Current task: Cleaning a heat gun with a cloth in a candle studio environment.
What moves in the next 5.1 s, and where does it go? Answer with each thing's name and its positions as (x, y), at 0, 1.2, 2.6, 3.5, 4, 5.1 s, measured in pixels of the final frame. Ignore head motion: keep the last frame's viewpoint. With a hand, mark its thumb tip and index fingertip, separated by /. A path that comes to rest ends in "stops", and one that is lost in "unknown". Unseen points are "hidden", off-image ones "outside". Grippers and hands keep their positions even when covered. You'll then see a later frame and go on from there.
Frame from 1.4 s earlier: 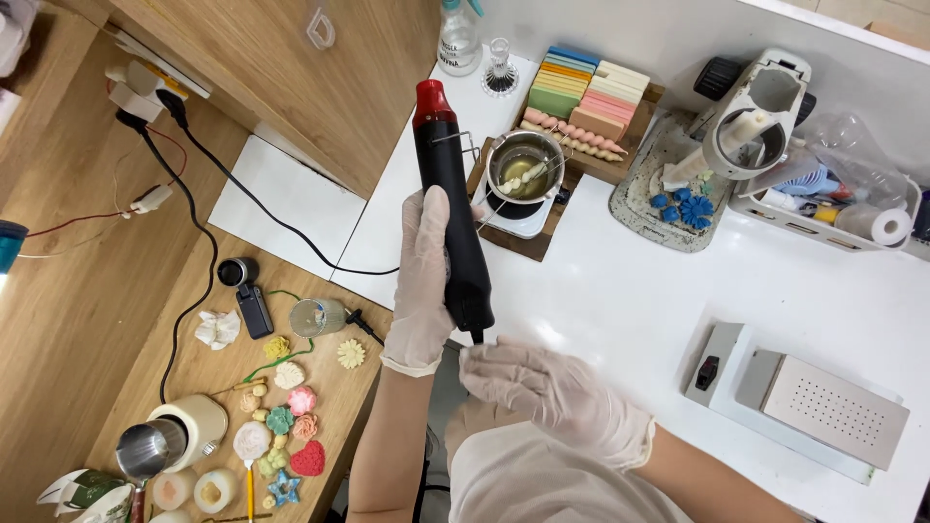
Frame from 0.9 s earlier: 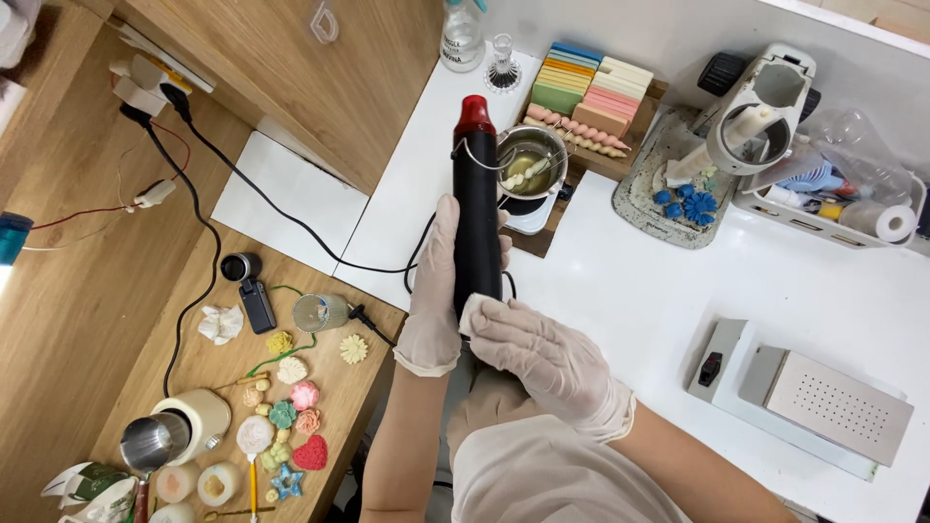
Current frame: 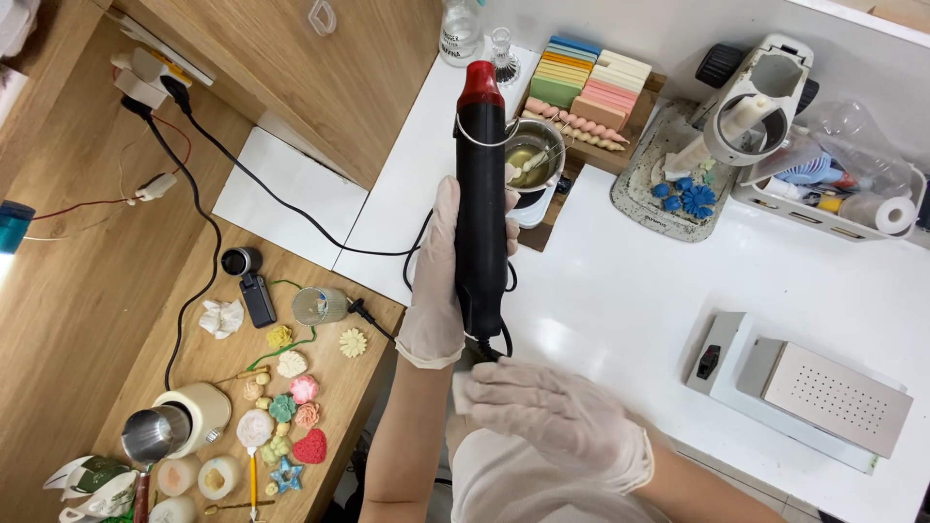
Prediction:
black and red heat gun: (481, 203) (494, 248) (485, 275) (494, 275) (510, 270) (536, 283)
small white cloth: (462, 389) (481, 267) (570, 239) (526, 249) (550, 249) (566, 263)
left hand: (439, 179)/(502, 171) (457, 234)/(497, 230) (467, 267)/(487, 249) (516, 287)/(493, 247) (529, 284)/(502, 245) (533, 280)/(540, 266)
right hand: (518, 413)/(487, 388) (521, 313)/(483, 284) (599, 263)/(598, 241) (532, 263)/(539, 236) (559, 258)/(565, 235) (560, 267)/(580, 261)

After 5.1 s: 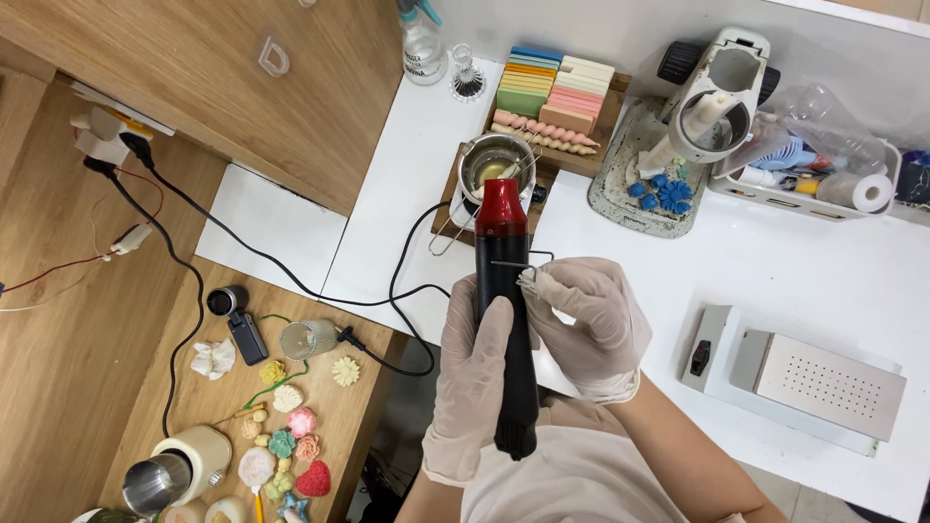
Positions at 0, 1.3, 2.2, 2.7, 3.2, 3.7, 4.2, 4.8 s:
black and red heat gun: (506, 302) (505, 338) (513, 385) (500, 370) (481, 350) (494, 298) (512, 313) (528, 313)
small white cloth: (530, 282) (598, 322) (585, 323) (577, 307) (575, 281) (574, 263) (601, 253) (607, 236)
left hand: (501, 302)/(510, 284) (478, 317)/(540, 324) (490, 350)/(545, 364) (463, 360)/(537, 347) (445, 340)/(504, 316) (491, 330)/(489, 270) (499, 396)/(499, 287) (496, 388)/(510, 289)
right hand: (527, 285)/(541, 281) (593, 330)/(627, 321) (589, 353)/(587, 329) (587, 295)/(599, 282) (596, 375)/(616, 361) (599, 248)/(576, 237) (603, 251)/(590, 240) (612, 233)/(601, 220)

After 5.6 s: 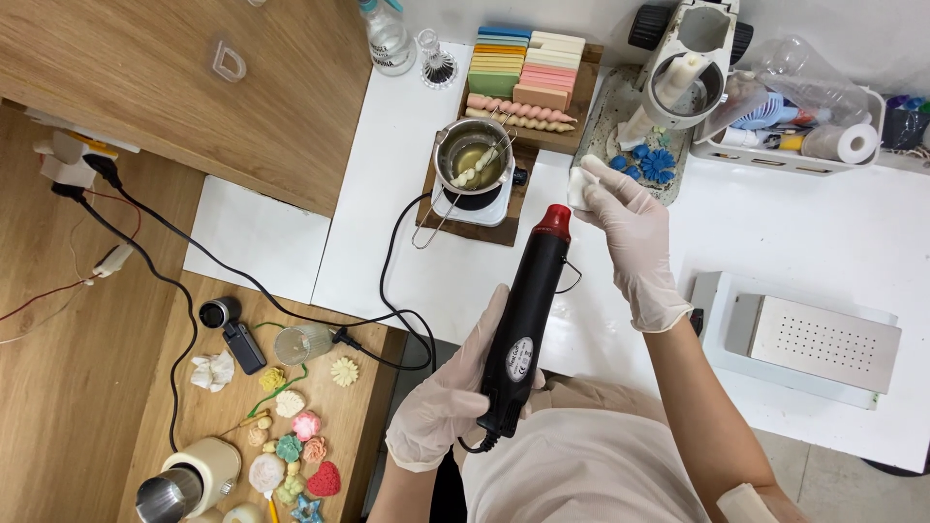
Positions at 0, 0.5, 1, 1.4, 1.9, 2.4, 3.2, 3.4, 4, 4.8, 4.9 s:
black and red heat gun: (525, 321) (524, 324) (522, 324) (522, 323) (521, 323) (520, 321) (497, 304) (497, 293) (481, 294) (457, 290) (459, 291)
small white cloth: (581, 187) (572, 195) (568, 199) (561, 204) (562, 205) (562, 206) (595, 217) (592, 233) (519, 300) (457, 316) (454, 275)
left hand: (486, 407)/(505, 293) (495, 428)/(510, 293) (485, 425)/(503, 294) (488, 419)/(505, 294) (484, 418)/(502, 294) (469, 409)/(502, 296) (438, 378)/(480, 276) (502, 366)/(476, 274) (469, 315)/(492, 299) (423, 300)/(453, 281) (429, 296)/(458, 275)
right hand: (590, 188)/(589, 167) (581, 207)/(584, 180) (585, 214)/(585, 187) (578, 219)/(575, 196) (580, 220)/(578, 194) (581, 220)/(577, 195) (615, 222)/(610, 201) (602, 233)/(592, 208) (522, 305)/(522, 285) (489, 338)/(457, 322) (474, 316)/(455, 272)

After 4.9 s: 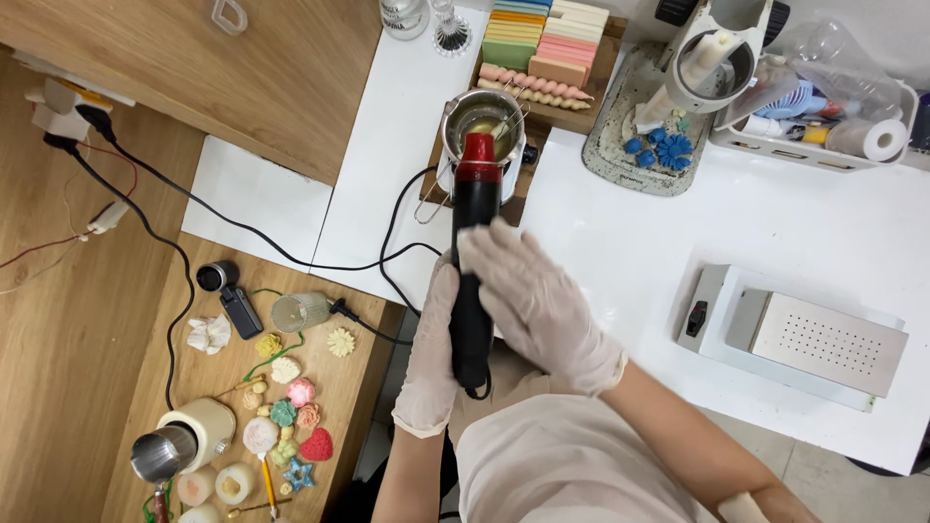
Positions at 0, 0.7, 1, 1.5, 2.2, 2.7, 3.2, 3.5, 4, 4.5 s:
black and red heat gun: (469, 264) (468, 257) (439, 248) (429, 236) (427, 246) (429, 249) (406, 270) (413, 256) (393, 266) (379, 301)
small white cloth: (466, 247) (454, 192) (457, 284) (449, 252) (416, 186) (407, 161) (386, 205) (394, 193) (372, 214) (387, 205)
left hand: (439, 268)/(469, 247) (400, 263)/(458, 227) (387, 264)/(427, 232) (403, 260)/(438, 230) (402, 271)/(427, 228) (424, 299)/(419, 240) (424, 285)/(394, 223) (458, 291)/(387, 238) (434, 300)/(361, 249) (415, 326)/(333, 291)
right hand: (485, 292)/(468, 244) (477, 242)/(451, 203) (479, 342)/(461, 287) (470, 310)/(464, 246) (424, 297)/(419, 202) (404, 278)/(403, 176) (393, 307)/(381, 215) (404, 295)/(382, 215) (397, 277)/(359, 236) (413, 215)/(400, 192)

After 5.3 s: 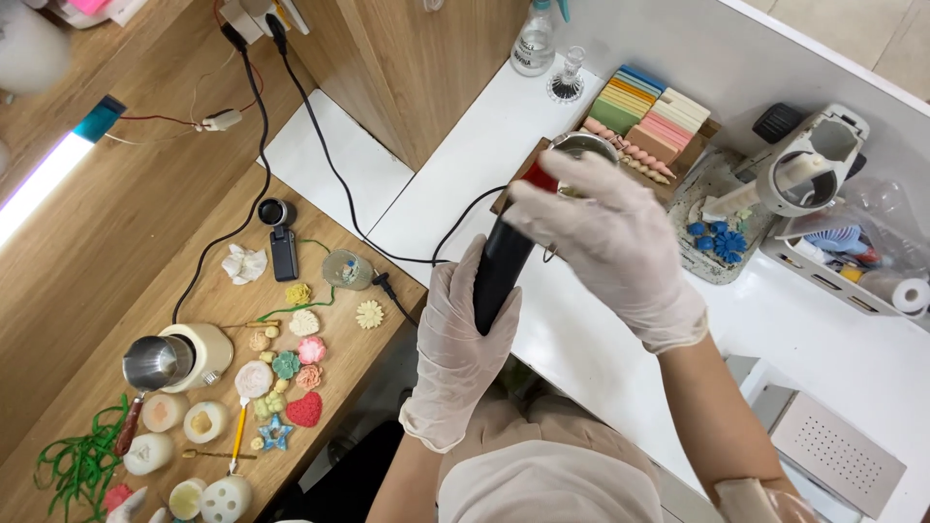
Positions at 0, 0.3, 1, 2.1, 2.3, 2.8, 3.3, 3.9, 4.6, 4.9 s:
black and red heat gun: (504, 261) (519, 266) (516, 263) (540, 284) (536, 289) (541, 277) (539, 273) (528, 276) (529, 249) (563, 221)
small white cloth: hidden hidden (569, 203) hidden hidden hidden hidden hidden (525, 312) (552, 256)
left hand: (517, 294)/(474, 235) (528, 307)/(490, 246) (525, 299)/(488, 239) (547, 320)/(525, 261) (546, 315)/(533, 271) (550, 315)/(535, 263) (522, 285)/(523, 249) (510, 261)/(534, 251) (506, 224)/(529, 225) (545, 200)/(554, 194)
right hand: (543, 208)/(524, 181) (563, 199)/(557, 181) (591, 224)/(581, 202) (593, 263)/(561, 237) (582, 266)/(558, 248) (616, 183)/(613, 153) (559, 303)/(527, 277) (562, 273)/(545, 243) (543, 345)/(528, 323) (569, 291)/(553, 265)

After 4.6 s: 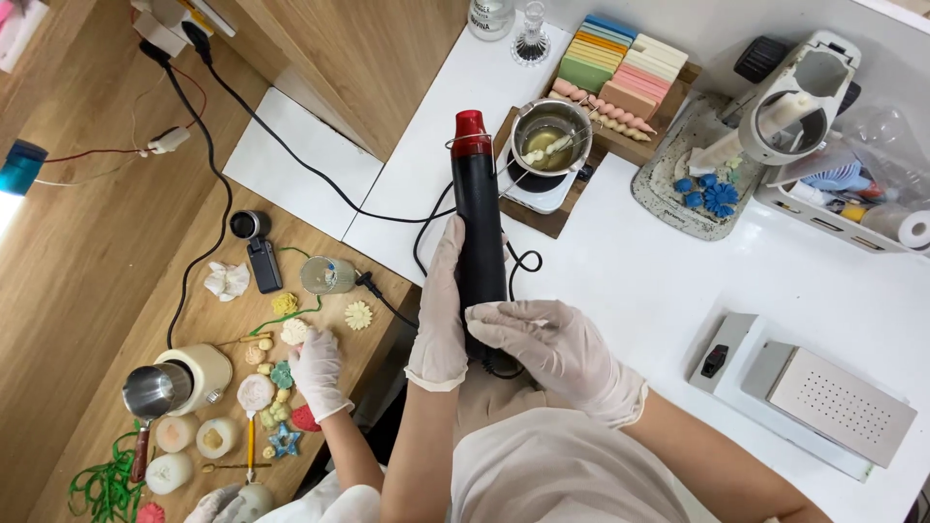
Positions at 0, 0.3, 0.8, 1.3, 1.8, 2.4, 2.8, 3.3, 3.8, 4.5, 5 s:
black and red heat gun: (481, 240) (509, 209) (552, 198) (564, 157) (561, 130) (568, 116) (580, 101) (577, 106) (575, 100) (564, 105) (571, 110)
small white cloth: (477, 314) (496, 253) (555, 234) (559, 237) (564, 231) (577, 220) (576, 247) (579, 211) (574, 240) (576, 221) (590, 192)
left hand: (450, 219)/(481, 212) (482, 192)/(500, 177) (530, 165)/(563, 180) (555, 125)/(578, 149) (557, 95)/(578, 109) (570, 81)/(596, 88) (581, 76)/(605, 84) (577, 78)/(595, 92) (572, 66)/(581, 78) (564, 74)/(577, 88) (557, 67)/(585, 77)
right hand: (500, 345)/(479, 326) (520, 286)/(496, 263) (568, 265)/(556, 243) (568, 278)/(570, 256) (591, 260)/(593, 246) (584, 250)/(589, 211) (589, 264)/(589, 231) (589, 246)/(587, 209) (579, 261)/(577, 222) (588, 248)/(582, 215) (598, 220)/(598, 193)

